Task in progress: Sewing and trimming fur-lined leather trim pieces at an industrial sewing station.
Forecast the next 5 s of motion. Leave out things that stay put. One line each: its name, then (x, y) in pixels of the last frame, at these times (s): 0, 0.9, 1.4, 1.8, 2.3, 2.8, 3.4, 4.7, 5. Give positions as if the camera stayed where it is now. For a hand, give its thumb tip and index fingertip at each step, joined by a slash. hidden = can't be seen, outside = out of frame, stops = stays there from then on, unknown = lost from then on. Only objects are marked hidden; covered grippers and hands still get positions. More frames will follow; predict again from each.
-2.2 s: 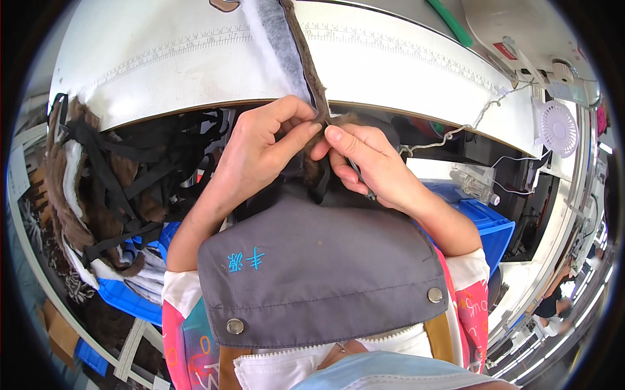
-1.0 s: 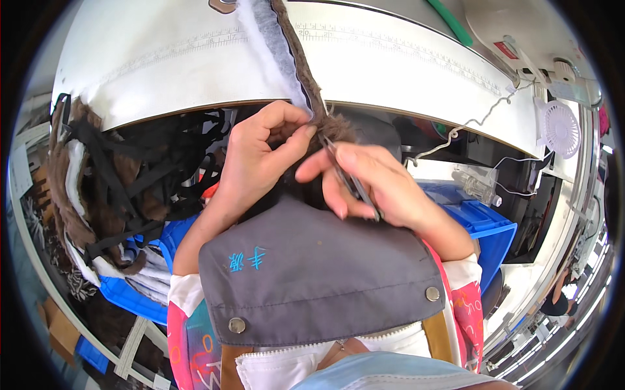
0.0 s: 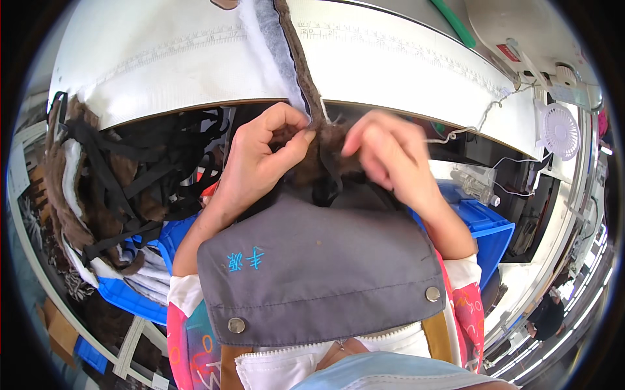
brown fur trim piece with white lining and black strap: (304, 86) (307, 86) (312, 83) (314, 84) (314, 83) (312, 83) (313, 87) (309, 86) (322, 80)
metal thread snips on a cord: (361, 154) (364, 128) (374, 196) (357, 172) (355, 167) (353, 115) (369, 113) (396, 106) (350, 155)
left hand: (307, 136)/(303, 130) (306, 131)/(299, 125) (312, 126)/(307, 124) (316, 126)/(310, 126) (316, 129)/(308, 129) (305, 131)/(301, 133) (309, 122)/(300, 124) (317, 126)/(302, 125) (327, 120)/(315, 118)
right hand: (354, 126)/(344, 149) (334, 134)/(340, 132) (380, 150)/(328, 182) (352, 133)/(320, 165) (344, 124)/(322, 159) (337, 131)/(339, 118) (343, 124)/(335, 121) (371, 105)/(355, 112) (322, 165)/(350, 158)

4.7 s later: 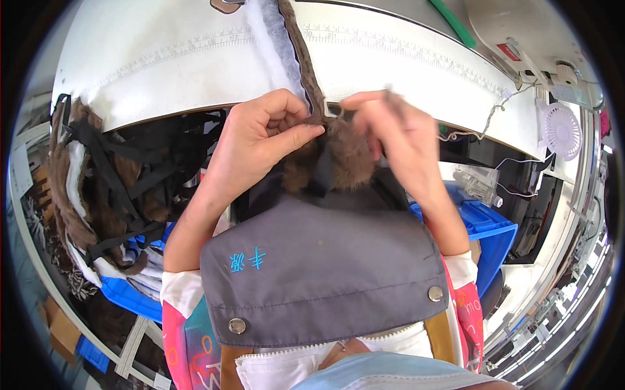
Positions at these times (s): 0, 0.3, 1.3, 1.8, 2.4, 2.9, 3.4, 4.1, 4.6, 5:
brown fur trim piece with white lining and black strap: (309, 90) (321, 84) (322, 88) (319, 90) (311, 95) (308, 96) (308, 90) (316, 89) (307, 90) (309, 93)
metal thread snips on a cord: (394, 109) (350, 158) (360, 176) (362, 170) (374, 147) (367, 137) (396, 154) (354, 166) (382, 125) (376, 110)
left hand: (316, 129)/(302, 129) (326, 123)/(314, 121) (322, 126)/(321, 119) (319, 127)/(317, 122) (305, 133)/(307, 126) (319, 139)/(296, 142) (311, 127)/(302, 123) (311, 124)/(311, 122) (307, 129)/(304, 126) (290, 127)/(292, 121)
right hand: (369, 108)/(353, 115) (322, 167)/(350, 160) (358, 140)/(320, 165) (345, 128)/(321, 159) (371, 115)/(345, 135) (340, 136)/(339, 124) (384, 122)/(340, 149) (342, 118)/(315, 160) (348, 136)/(358, 125) (347, 114)/(338, 112)

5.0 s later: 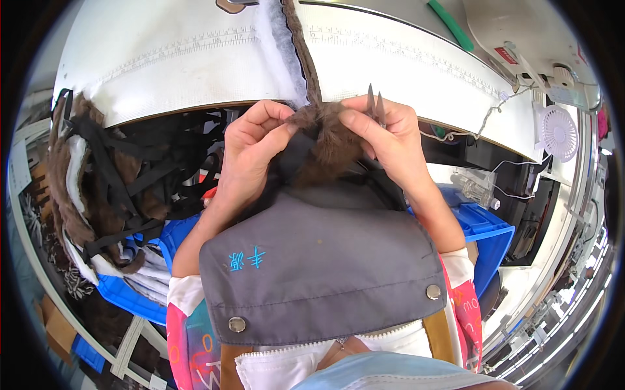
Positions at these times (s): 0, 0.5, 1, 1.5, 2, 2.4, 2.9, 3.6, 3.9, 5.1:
brown fur trim piece with white lining and black strap: (311, 93) (319, 92) (266, 45) (220, 55) (226, 62) (233, 57) (230, 69) (245, 55) (262, 33) outside
metal thread snips on a cord: (376, 110) (398, 113) (363, 175) (365, 187) (373, 46) (418, 25) stops
left hand: (292, 126)/(294, 120) (303, 90)/(313, 88) (232, 23)/(250, 8) (175, 21)/(200, 19) (187, 17)/(232, 1) outside (187, 12)/(231, 12) outside outside outside
right hand: (347, 114)/(339, 112) (362, 111)/(348, 103) (363, 129)/(324, 168) (330, 186)/(349, 193) (359, 54)/(366, 37) (270, 89)/(265, 88) (274, 125)/(275, 127) (295, 116)/(288, 84) (327, 75)/(311, 45) (307, 1)/outside

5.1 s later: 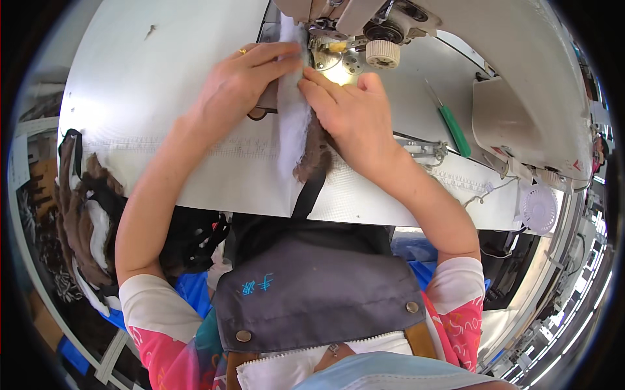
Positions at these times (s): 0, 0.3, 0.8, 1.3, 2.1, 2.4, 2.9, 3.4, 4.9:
brown fur trim piece with white lining and black strap: (295, 93) (304, 80) (303, 78) (306, 75) (308, 76) (308, 67) (303, 63) (309, 88) (309, 88)
thin dark sewing thread: hidden hidden hidden hidden hidden hidden hidden (317, 108) (301, 160)
left hand: (266, 82)/(293, 60) (283, 54)/(299, 44) (277, 66)/(296, 56) (279, 61)/(296, 53) (278, 58)/(299, 51) (276, 55)/(297, 48) (271, 47)/(280, 26) (307, 113)/(306, 107) (259, 143)/(281, 134)
right hand: (326, 107)/(309, 84) (329, 91)/(321, 75) (327, 92)/(325, 81) (329, 91)/(327, 83) (341, 93)/(325, 71) (347, 97)/(323, 70) (340, 101)/(319, 79) (333, 92)/(314, 83) (345, 158)/(323, 157)

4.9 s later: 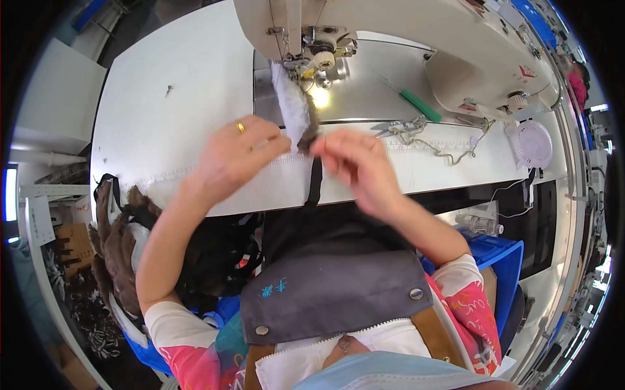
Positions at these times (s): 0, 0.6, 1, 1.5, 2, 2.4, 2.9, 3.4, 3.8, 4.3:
metal thread snips on a cord: (402, 130) (402, 130) (402, 130) (395, 128) (371, 167) (393, 142) (418, 166) (418, 166) (418, 166) (444, 145)
thin dark sewing thread: (301, 148) (280, 63) (302, 113) (334, 193) (331, 163) (315, 147) (286, 73) (285, 101) (289, 105) (286, 108)
left hand: (270, 146)/(283, 133) (280, 56)/(265, 63) (299, 110)/(310, 98) (330, 213)/(332, 205) (319, 165)/(319, 158) (301, 153)/(302, 146) (279, 73)/(277, 72) (286, 71)/(280, 72) (284, 70)/(279, 73) (288, 63)/(285, 66)
right hand: (329, 135)/(315, 142) (281, 67)/(278, 83) (347, 125)/(340, 120) (403, 137)/(399, 121) (371, 176)/(375, 157) (385, 152)/(389, 140) (568, 74)/(569, 74) (573, 95)/(570, 93) (507, 132)/(507, 110) (450, 152)/(451, 138)

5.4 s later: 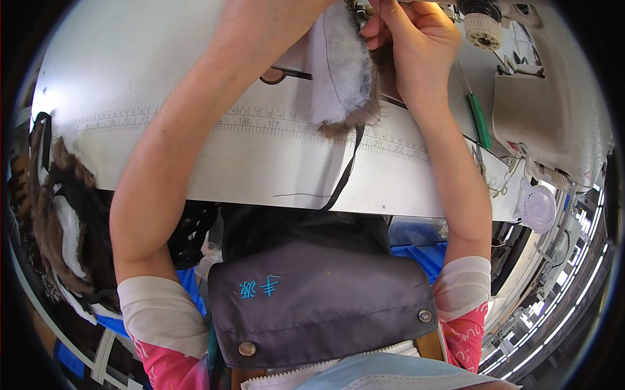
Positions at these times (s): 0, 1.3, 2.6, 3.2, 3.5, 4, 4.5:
right hand: outside/(377, 2) (387, 1)/(381, 9) (377, 10)/(371, 11) (365, 15)/(359, 7) (328, 57)/(348, 37) (330, 58)/(348, 36) (342, 44)/(354, 25)

